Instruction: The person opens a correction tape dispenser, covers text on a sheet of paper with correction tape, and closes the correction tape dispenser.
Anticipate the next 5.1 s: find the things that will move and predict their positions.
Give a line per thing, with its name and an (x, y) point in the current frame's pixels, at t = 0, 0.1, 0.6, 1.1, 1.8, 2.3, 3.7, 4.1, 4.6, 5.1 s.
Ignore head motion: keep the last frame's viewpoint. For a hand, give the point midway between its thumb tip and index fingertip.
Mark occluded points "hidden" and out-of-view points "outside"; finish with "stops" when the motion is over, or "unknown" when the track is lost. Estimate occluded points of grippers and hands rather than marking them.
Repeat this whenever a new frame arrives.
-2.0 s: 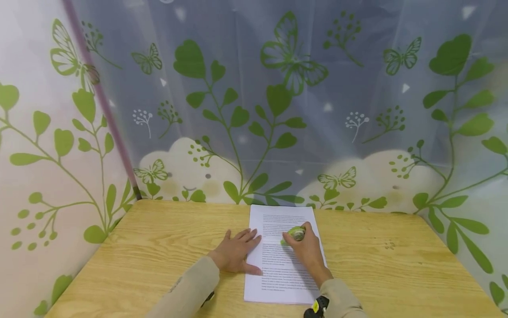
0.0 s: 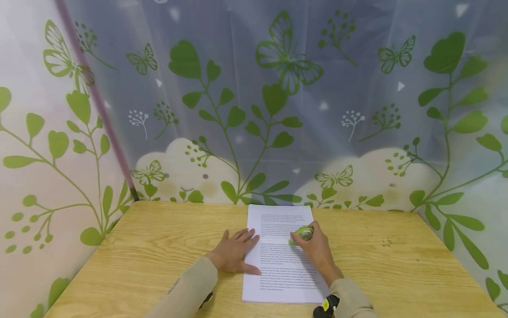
green correction tape dispenser: (304, 233) (305, 233) (308, 233) (311, 234) (317, 234) (319, 234) (322, 235) stops
right hand: (296, 229) (296, 229) (300, 229) (303, 229) (308, 230) (310, 229) (313, 227) stops

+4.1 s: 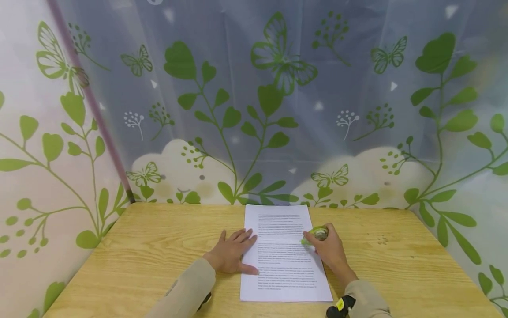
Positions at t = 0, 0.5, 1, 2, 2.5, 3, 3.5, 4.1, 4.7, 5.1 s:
green correction tape dispenser: (318, 233) (317, 233) (321, 233) (301, 228) (276, 232) stops
right hand: (308, 228) (308, 227) (312, 228) (293, 220) (269, 224) (267, 226) stops

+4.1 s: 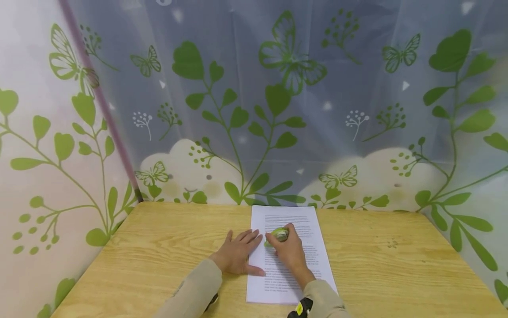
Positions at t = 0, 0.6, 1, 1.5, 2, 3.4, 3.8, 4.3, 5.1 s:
green correction tape dispenser: (279, 235) (280, 235) (282, 235) (285, 236) (289, 235) (300, 236) (303, 236) (306, 237) (311, 236)
right hand: (273, 228) (274, 229) (276, 230) (279, 230) (283, 230) (292, 232) (295, 233) (299, 233) (303, 232)

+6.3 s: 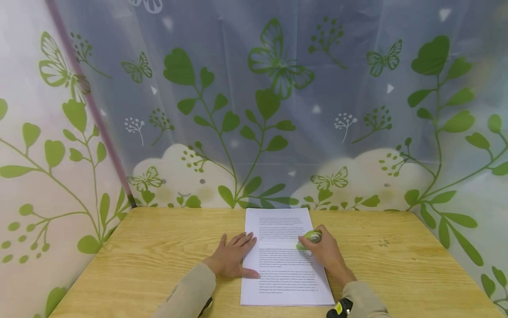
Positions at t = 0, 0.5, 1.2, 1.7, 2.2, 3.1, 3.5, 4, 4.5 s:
green correction tape dispenser: (312, 238) (316, 238) (319, 238) (321, 237) (325, 238) (325, 235) (284, 238) (275, 239) (274, 239)
right hand: (303, 234) (307, 234) (310, 234) (312, 234) (315, 234) (317, 224) (277, 229) (269, 230) (269, 230)

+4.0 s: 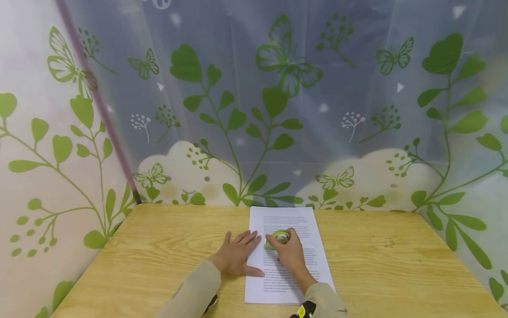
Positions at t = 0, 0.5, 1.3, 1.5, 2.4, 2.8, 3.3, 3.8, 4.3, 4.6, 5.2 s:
green correction tape dispenser: (279, 238) (279, 238) (277, 237) (278, 237) (284, 237) (289, 237) (292, 237) (298, 238) (301, 238) (303, 239) (306, 239)
right hand: (273, 229) (273, 229) (271, 231) (272, 231) (277, 232) (282, 232) (285, 233) (290, 234) (292, 234) (294, 234) (298, 235)

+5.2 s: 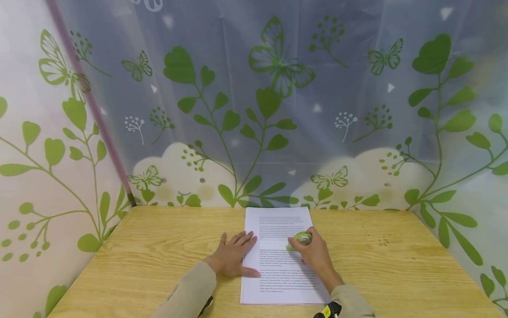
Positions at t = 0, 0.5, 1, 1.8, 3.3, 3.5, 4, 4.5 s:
green correction tape dispenser: (302, 238) (304, 239) (307, 239) (312, 238) (322, 239) (324, 240) stops
right hand: (294, 235) (295, 235) (298, 235) (303, 235) (313, 235) (314, 235) stops

